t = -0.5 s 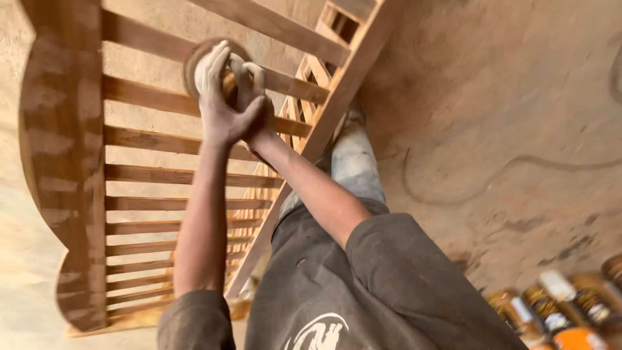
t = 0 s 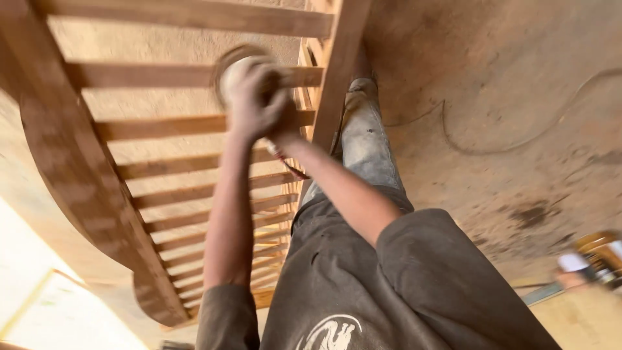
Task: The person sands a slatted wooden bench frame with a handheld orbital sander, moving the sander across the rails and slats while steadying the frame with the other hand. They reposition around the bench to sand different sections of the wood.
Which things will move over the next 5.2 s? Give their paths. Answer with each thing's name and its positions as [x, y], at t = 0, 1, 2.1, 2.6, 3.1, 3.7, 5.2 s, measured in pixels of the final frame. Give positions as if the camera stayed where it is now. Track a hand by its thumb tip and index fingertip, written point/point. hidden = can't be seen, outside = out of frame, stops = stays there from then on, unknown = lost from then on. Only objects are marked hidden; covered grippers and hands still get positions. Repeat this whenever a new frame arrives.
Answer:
round handheld orbital sander: [247, 82] [255, 86] [250, 85] [269, 81] [286, 70] [246, 94] [228, 74]
left hand: [281, 88]/[277, 76] [282, 96]/[276, 90] [276, 94]/[269, 90] [297, 90]/[292, 84] [312, 83]/[305, 78] [272, 103]/[267, 98] [239, 85]/[235, 83]
right hand: [252, 98]/[262, 77] [244, 111]/[261, 87] [245, 112]/[267, 89] [258, 106]/[284, 83] [265, 100]/[294, 78] [233, 119]/[256, 97] [218, 105]/[237, 77]

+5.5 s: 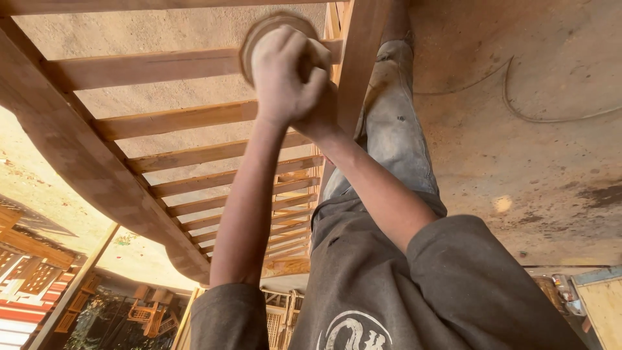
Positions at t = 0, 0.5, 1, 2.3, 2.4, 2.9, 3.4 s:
round handheld orbital sander: [282, 52] [284, 51] [197, 54] [182, 37] [211, 24] [314, 39] [151, 28]
left hand: [312, 67]/[301, 62] [318, 66]/[309, 57] [210, 73]/[203, 71] [195, 26]/[190, 32] [225, 29]/[218, 31] [343, 32]/[334, 28] outside
right hand: [269, 87]/[289, 61] [279, 92]/[297, 63] [201, 89]/[215, 56] [183, 62]/[183, 39] [226, 59]/[226, 32] [325, 57]/[337, 20] [173, 51]/[135, 14]

